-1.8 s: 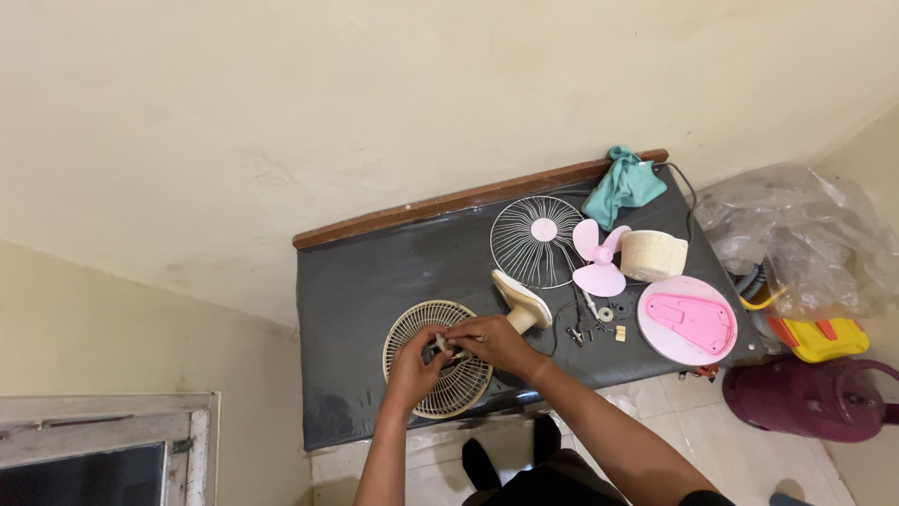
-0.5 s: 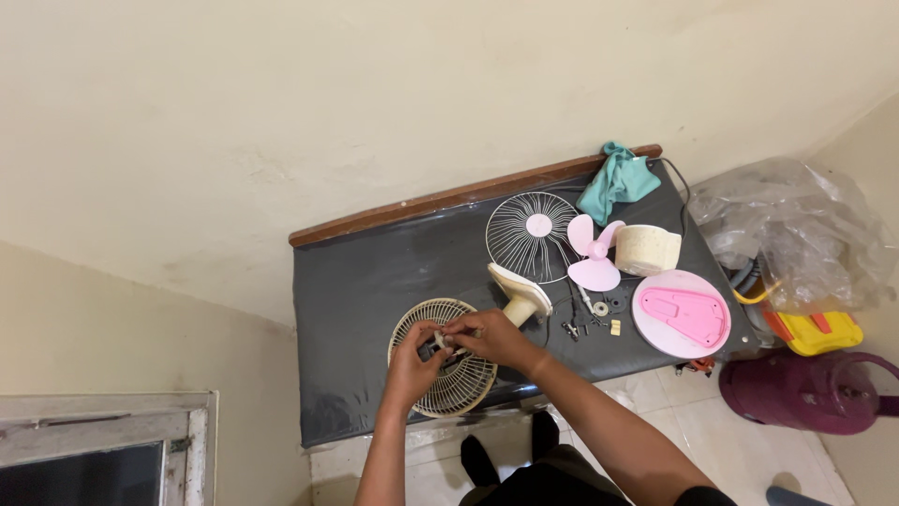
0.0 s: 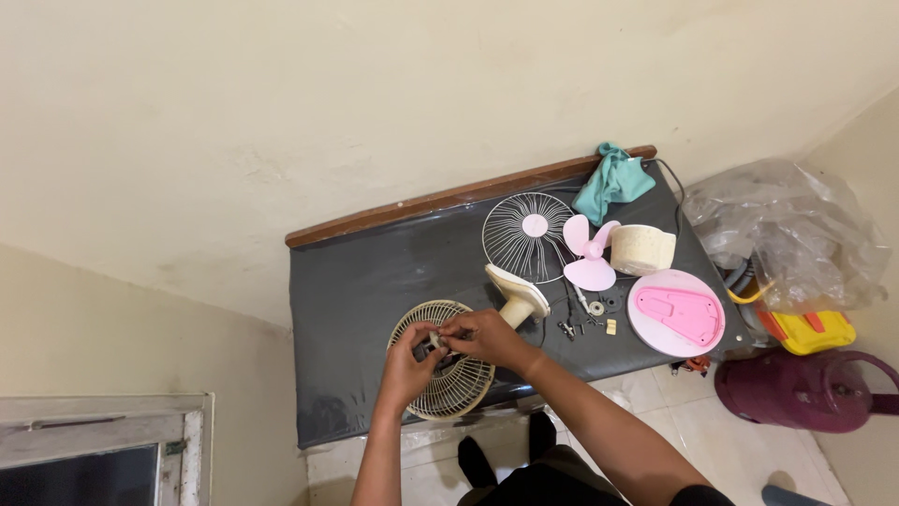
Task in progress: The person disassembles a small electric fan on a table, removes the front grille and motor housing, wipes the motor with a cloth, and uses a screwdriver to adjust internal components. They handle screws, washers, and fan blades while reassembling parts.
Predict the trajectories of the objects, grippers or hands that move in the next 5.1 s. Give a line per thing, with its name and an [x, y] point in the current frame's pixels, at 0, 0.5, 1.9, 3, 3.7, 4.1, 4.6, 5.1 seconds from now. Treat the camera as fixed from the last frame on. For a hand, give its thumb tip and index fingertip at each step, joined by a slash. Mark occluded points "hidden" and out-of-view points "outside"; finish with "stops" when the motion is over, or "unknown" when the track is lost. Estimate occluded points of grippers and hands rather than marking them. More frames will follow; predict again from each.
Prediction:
blue-handled screwdriver: [569, 305] [569, 305] [569, 305] [569, 305] [569, 305] [551, 282] [467, 320] [466, 319]
right hand: [446, 343]/[443, 334] [449, 346]/[446, 335] [451, 340]/[442, 333] [463, 331]/[475, 323] [524, 314]/[529, 306] [546, 291]/[548, 277] [494, 322]/[480, 311] [492, 324]/[477, 311]

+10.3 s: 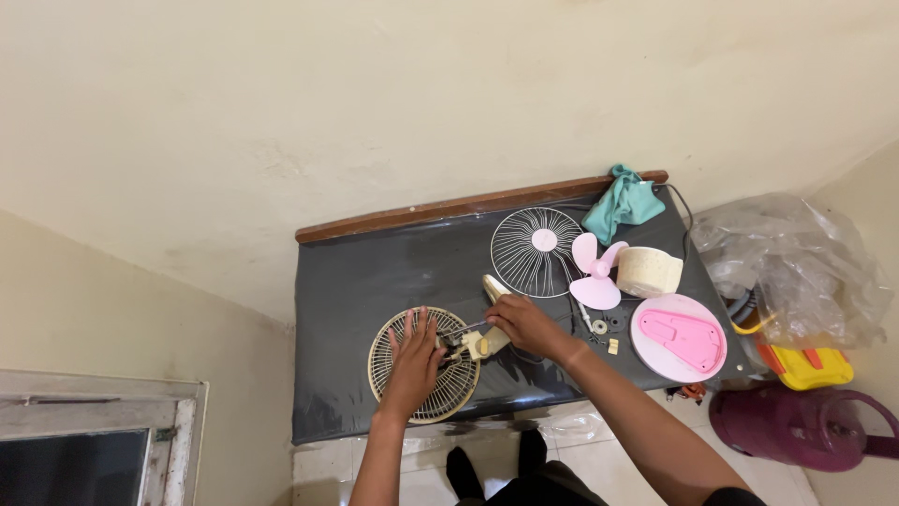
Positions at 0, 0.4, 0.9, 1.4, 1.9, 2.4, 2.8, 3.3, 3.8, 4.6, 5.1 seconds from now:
blue-handled screwdriver: [476, 325] [477, 325] [477, 325] [477, 324] [475, 325] [476, 325] [474, 329] [503, 315] [581, 332] [610, 326] [610, 328]
left hand: [442, 349]/[434, 319] [442, 349]/[435, 319] [441, 350]/[434, 319] [442, 349]/[434, 318] [441, 349]/[433, 318] [441, 349]/[433, 318] [442, 347]/[434, 318] [446, 345]/[431, 311] [526, 373]/[522, 331] [548, 387]/[551, 346] [503, 376]/[501, 337]
right hand: [488, 323]/[486, 316] [490, 326]/[489, 316] [488, 326]/[488, 317] [486, 329]/[488, 316] [486, 330]/[486, 318] [485, 331]/[485, 316] [483, 329]/[486, 326] [526, 333]/[517, 323] [588, 362]/[581, 340] [615, 359]/[608, 333] [563, 351]/[564, 328]

